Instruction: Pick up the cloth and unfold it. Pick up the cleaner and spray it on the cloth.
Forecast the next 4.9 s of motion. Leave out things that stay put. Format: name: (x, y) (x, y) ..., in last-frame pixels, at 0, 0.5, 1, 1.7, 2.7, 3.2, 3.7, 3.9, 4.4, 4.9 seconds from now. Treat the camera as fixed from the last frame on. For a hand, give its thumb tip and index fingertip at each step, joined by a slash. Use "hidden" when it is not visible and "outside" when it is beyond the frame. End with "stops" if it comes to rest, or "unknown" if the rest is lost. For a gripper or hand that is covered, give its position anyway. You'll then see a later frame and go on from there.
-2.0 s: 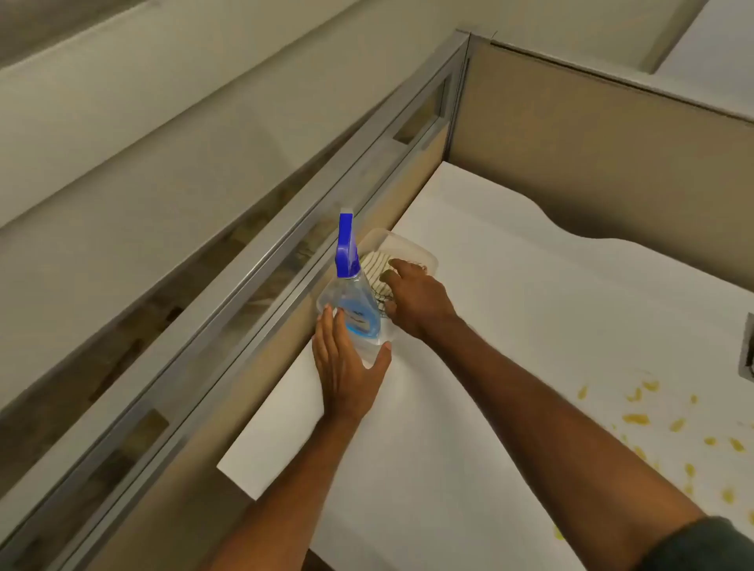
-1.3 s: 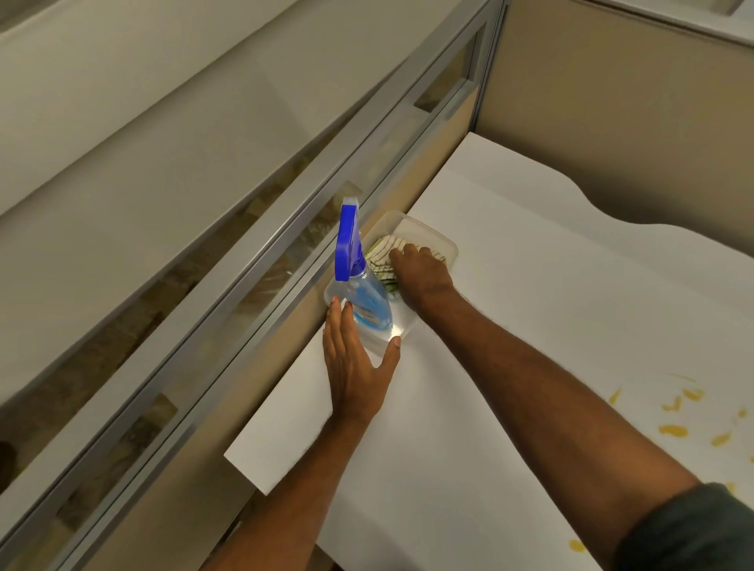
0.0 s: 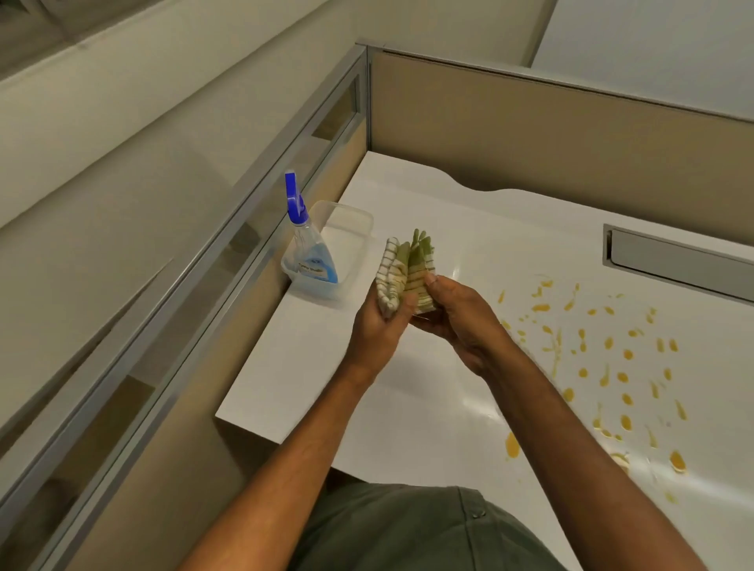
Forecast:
green and white striped cloth: (405, 274) (431, 292) (432, 359) (332, 352) (291, 344) (310, 336) (327, 329) (323, 327) (337, 329) (317, 309)
spray bottle with blue nozzle: (309, 240) (309, 240) (309, 240) (309, 240) (307, 241) (349, 295) (406, 369) (398, 387) (414, 379) (409, 398)
left hand: (413, 291)/(400, 269) (338, 288)/(385, 268) (392, 337)/(435, 315) (323, 312)/(350, 314) (276, 313)/(310, 309) unknown
right hand: (429, 275)/(407, 282) (491, 318)/(465, 299) (498, 413)/(475, 392) (426, 341)/(424, 335) (293, 223)/(300, 209) unknown

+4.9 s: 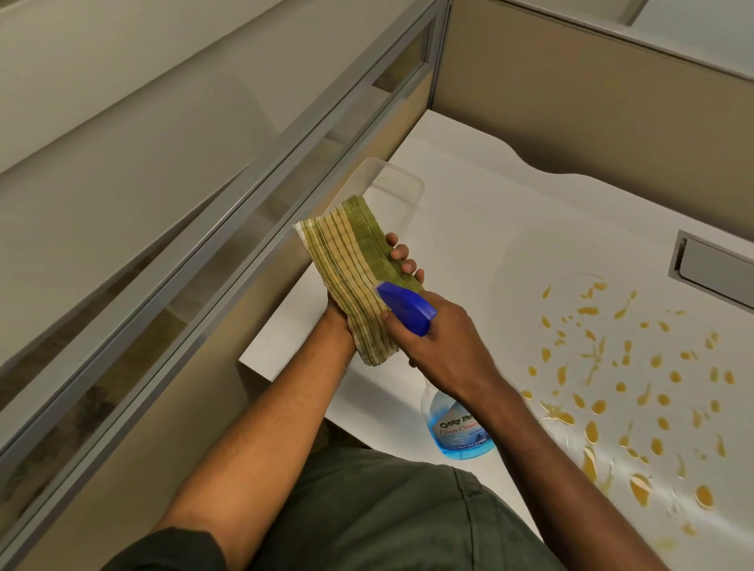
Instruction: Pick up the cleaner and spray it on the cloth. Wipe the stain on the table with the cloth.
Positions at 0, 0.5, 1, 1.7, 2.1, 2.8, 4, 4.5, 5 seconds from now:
green and white striped cloth: (358, 276) (358, 269) (357, 270) (336, 302) (311, 321) (293, 343) (389, 389) (514, 431) (588, 465)
spray bottle with blue nozzle: (441, 384) (463, 393) (459, 390) (438, 357) (410, 271) (315, 270) (321, 278) stops
left hand: (378, 241)/(403, 249) (357, 237)/(395, 246) (360, 235)/(394, 244) (330, 267)/(371, 271) (310, 285)/(338, 289) (289, 311)/(339, 318) (389, 352)/(426, 365) (511, 401)/(555, 433) (530, 400)/(540, 404)
right hand: (388, 313)/(400, 313) (409, 332)/(420, 331) (399, 339)/(410, 335) (380, 304)/(393, 297) (378, 221)/(391, 216) (278, 252)/(301, 229) (453, 378)/(460, 364) (568, 441)/(542, 445) (631, 470)/(617, 439)

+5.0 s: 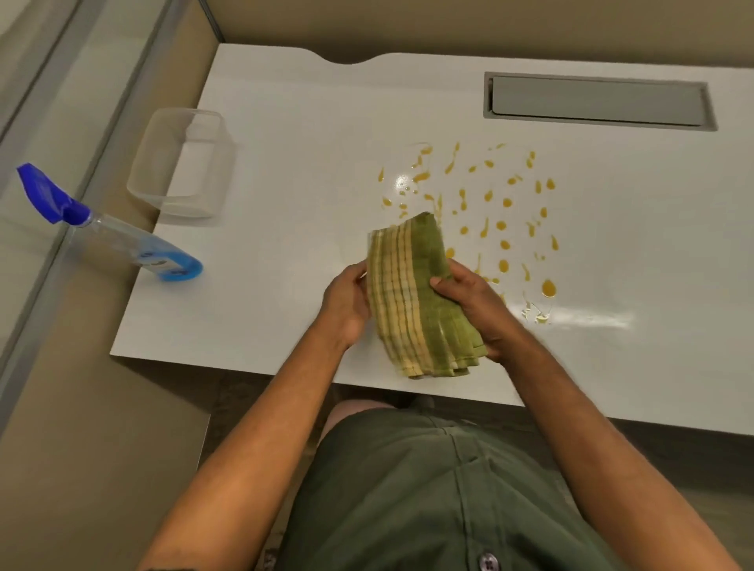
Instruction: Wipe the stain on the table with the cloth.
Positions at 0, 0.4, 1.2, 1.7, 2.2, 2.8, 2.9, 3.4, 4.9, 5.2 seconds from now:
green and white striped cloth: (419, 297) (435, 280) (399, 321) (404, 262) (511, 306) (468, 339) (534, 336) (384, 294) (387, 320) (563, 317)
left hand: (364, 267)/(379, 268) (328, 262)/(337, 249) (337, 258)/(327, 236) (337, 257)/(327, 235) (337, 256)/(328, 234) (331, 257)/(326, 235) (332, 257)/(327, 235) (332, 258)/(327, 235) (337, 252)/(327, 234) (338, 256)/(327, 236)
right hand: (437, 280)/(424, 262) (435, 278)/(424, 249) (379, 314)/(381, 288) (379, 249)/(387, 230) (495, 282)/(512, 270) (462, 322)/(471, 299) (524, 313)/(541, 299) (367, 289)/(370, 263) (359, 317)/(354, 290) (555, 289)/(568, 272)

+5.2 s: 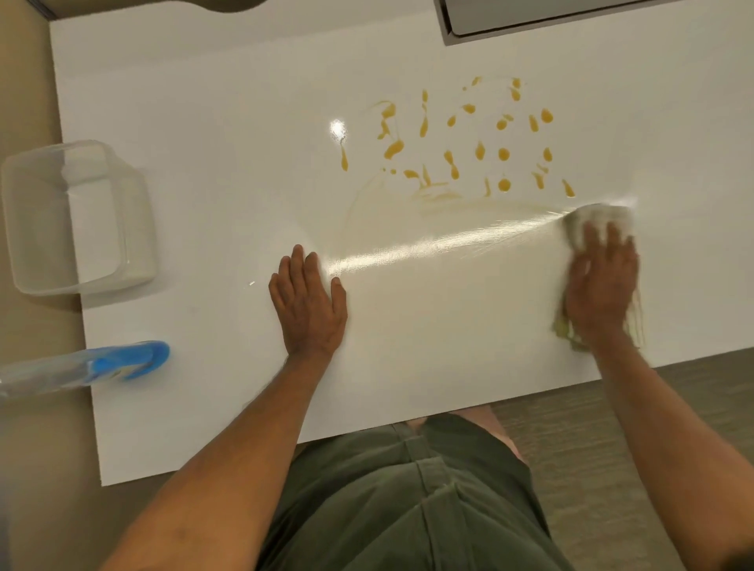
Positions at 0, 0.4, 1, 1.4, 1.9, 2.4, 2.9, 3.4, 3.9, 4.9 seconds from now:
green and white striped cloth: (602, 277) (468, 255) (607, 269) (421, 346) (383, 268) (377, 122) (378, 249) (403, 285) (421, 111) (549, 213)
right hand: (587, 248)/(595, 222) (436, 241)/(442, 210) (590, 243)/(606, 223) (390, 351)/(375, 320) (357, 275)/(339, 252) (362, 114)/(356, 89) (363, 257)/(352, 226) (379, 290)/(361, 262) (416, 101)/(420, 75) (404, 250)/(393, 218)

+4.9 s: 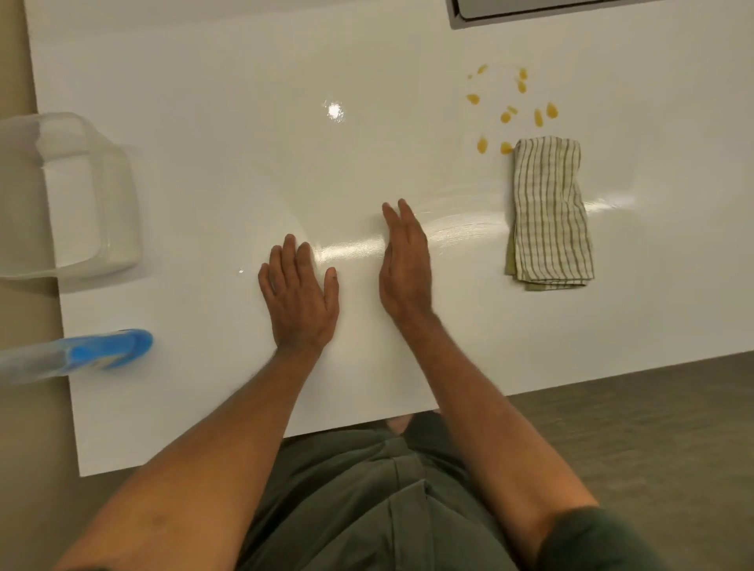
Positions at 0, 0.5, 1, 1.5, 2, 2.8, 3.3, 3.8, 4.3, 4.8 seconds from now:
green and white striped cloth: (549, 213) (550, 215) (406, 261) (593, 253) (400, 297) (364, 229) (562, 259) (434, 333) (580, 248) (412, 220)
right hand: (399, 244)/(389, 211) (524, 194)/(547, 167) (370, 257)/(376, 219) (576, 228)/(595, 209) (370, 297)/(366, 258) (339, 224)/(339, 187) (545, 238)/(559, 213) (409, 330)/(408, 291) (570, 228)/(589, 203) (387, 214)/(393, 176)

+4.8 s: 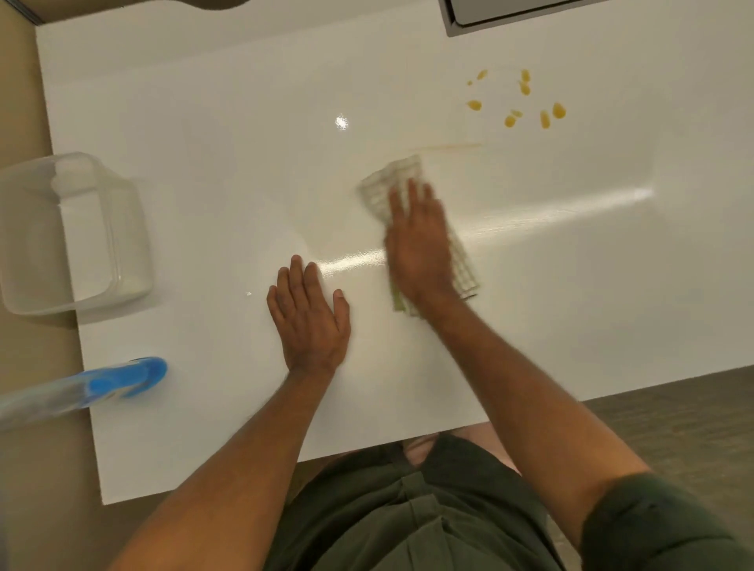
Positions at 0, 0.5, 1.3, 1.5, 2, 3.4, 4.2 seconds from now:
green and white striped cloth: (418, 235) (428, 167) (476, 291) (542, 261) (587, 140) (448, 76) (566, 160)
left hand: (329, 292)/(301, 269) (328, 293)/(302, 269) (330, 295)/(305, 272) (336, 275)/(311, 252) (330, 254)/(301, 237) stops
right hand: (394, 230)/(397, 191) (419, 160)/(417, 124) (464, 279)/(464, 240) (531, 244)/(539, 209) (581, 123)/(597, 93) (430, 66)/(433, 37) (554, 150)/(559, 121)

